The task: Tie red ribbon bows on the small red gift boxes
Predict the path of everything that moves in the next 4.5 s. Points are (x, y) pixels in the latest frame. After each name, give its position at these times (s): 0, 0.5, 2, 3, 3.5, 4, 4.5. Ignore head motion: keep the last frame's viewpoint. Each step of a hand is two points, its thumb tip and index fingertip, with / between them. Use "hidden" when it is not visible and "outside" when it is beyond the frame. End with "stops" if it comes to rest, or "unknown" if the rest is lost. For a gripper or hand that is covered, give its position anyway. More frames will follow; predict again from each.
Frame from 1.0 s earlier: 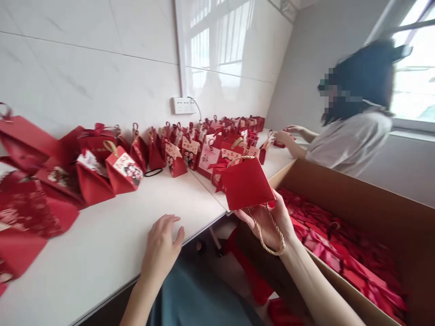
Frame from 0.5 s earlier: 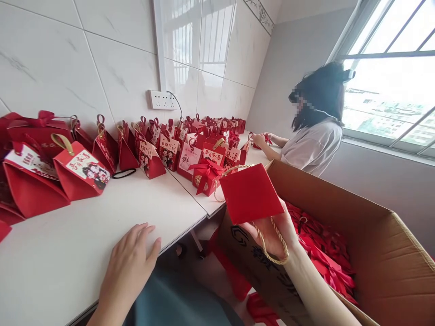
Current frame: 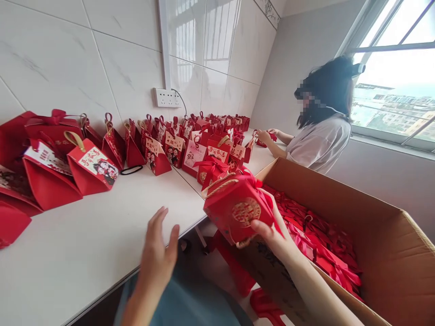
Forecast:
red gift box with ribbon bow and gold rope handles: (238, 208) (256, 195) (225, 234) (223, 241) (222, 241) (224, 242) (264, 205)
left hand: (177, 228)/(168, 209) (215, 253)/(218, 245) (205, 247)/(208, 246) (215, 265)/(222, 268) (213, 267)/(222, 267) (236, 278)/(243, 275) (187, 216)/(185, 221)
right hand: (247, 220)/(250, 194) (278, 196)/(255, 192) (240, 246)/(242, 211) (234, 257)/(240, 209) (232, 258)/(236, 215) (232, 261)/(257, 200) (272, 226)/(285, 184)

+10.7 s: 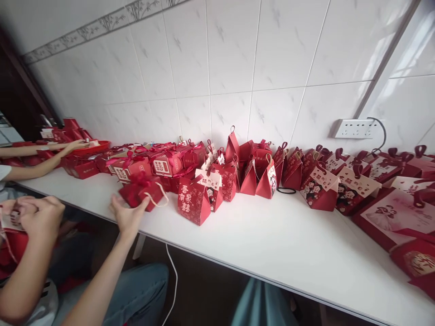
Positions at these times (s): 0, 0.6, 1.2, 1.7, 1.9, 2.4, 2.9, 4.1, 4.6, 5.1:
red gift box with ribbon, gold emblem and red cord: (141, 194) (270, 213) (292, 222) (281, 197) stops
left hand: (149, 196)/(113, 192) (282, 235)/(247, 195) (283, 202)/(274, 200) (273, 190)/(270, 184) (274, 192)/(270, 184) (272, 190)/(268, 184) (268, 189)/(265, 196) (266, 201)/(263, 209) (250, 188)/(254, 189) (259, 187)/(265, 187)

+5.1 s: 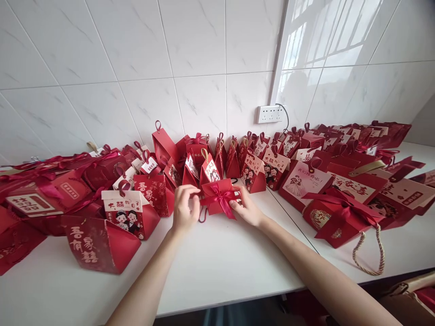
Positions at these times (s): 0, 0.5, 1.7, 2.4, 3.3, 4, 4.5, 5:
left hand: (194, 196)/(200, 194) (214, 204)/(211, 209) (219, 209)/(218, 216) (218, 199)/(214, 196) (215, 201)/(214, 201) (213, 201)/(210, 206) (214, 202)/(209, 208) (212, 201)/(207, 208)
right hand: (228, 200)/(229, 189) (227, 206)/(229, 188) (225, 205)/(230, 184) (220, 215)/(226, 185) (227, 199)/(227, 185) (221, 204)/(230, 186) stops

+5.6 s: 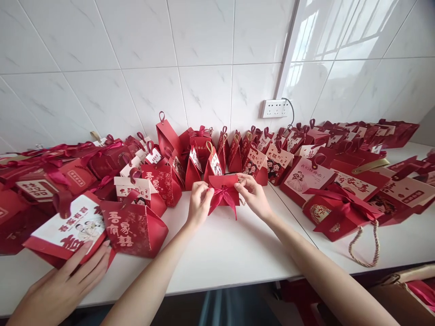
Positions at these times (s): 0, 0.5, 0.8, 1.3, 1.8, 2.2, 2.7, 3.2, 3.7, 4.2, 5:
red gift box with ribbon, gold emblem and red cord: (224, 191) (224, 189) (223, 187) (223, 191) (225, 193) (226, 191) (226, 186) (230, 198) (231, 202) (231, 203) (229, 206)
left hand: (212, 188)/(210, 195) (209, 187)/(210, 191) (219, 194)/(212, 192) (197, 180)/(195, 184) (175, 174)/(178, 180) (205, 130)/(214, 130) (217, 135)/(213, 127) (220, 169)/(214, 180) (221, 191)/(211, 202) (218, 191)/(211, 200) (215, 193)/(206, 199)
right hand: (235, 182)/(241, 194) (237, 180)/(240, 191) (227, 195)/(234, 185) (242, 179)/(247, 186) (281, 159)/(279, 165) (234, 137)/(225, 135) (234, 117)/(234, 137) (228, 170)/(249, 182) (234, 192)/(245, 194) (246, 196)/(254, 204) (241, 187)/(243, 193)

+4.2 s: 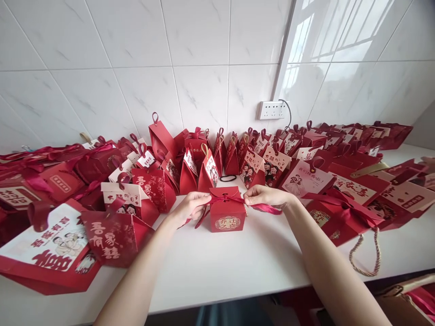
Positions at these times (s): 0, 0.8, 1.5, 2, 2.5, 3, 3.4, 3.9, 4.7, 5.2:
red gift box with ribbon, gold emblem and red cord: (227, 210) (225, 214) (224, 220) (224, 220) (222, 228) stops
left hand: (213, 197)/(206, 207) (210, 199)/(201, 206) (212, 198)/(211, 196) (211, 197)/(215, 199) (214, 198)/(218, 199) (218, 196)/(215, 197) (214, 196)/(214, 194) (219, 203)/(217, 208) (214, 198)/(216, 207) (215, 197)/(214, 206)
right hand: (243, 203)/(251, 211) (237, 194)/(239, 200) (219, 195)/(218, 192) (218, 196)/(215, 195) (215, 207)/(214, 210) (211, 209)/(213, 211) (215, 198)/(218, 201) (218, 198)/(221, 200) (219, 207)/(218, 205) (221, 204)/(222, 206)

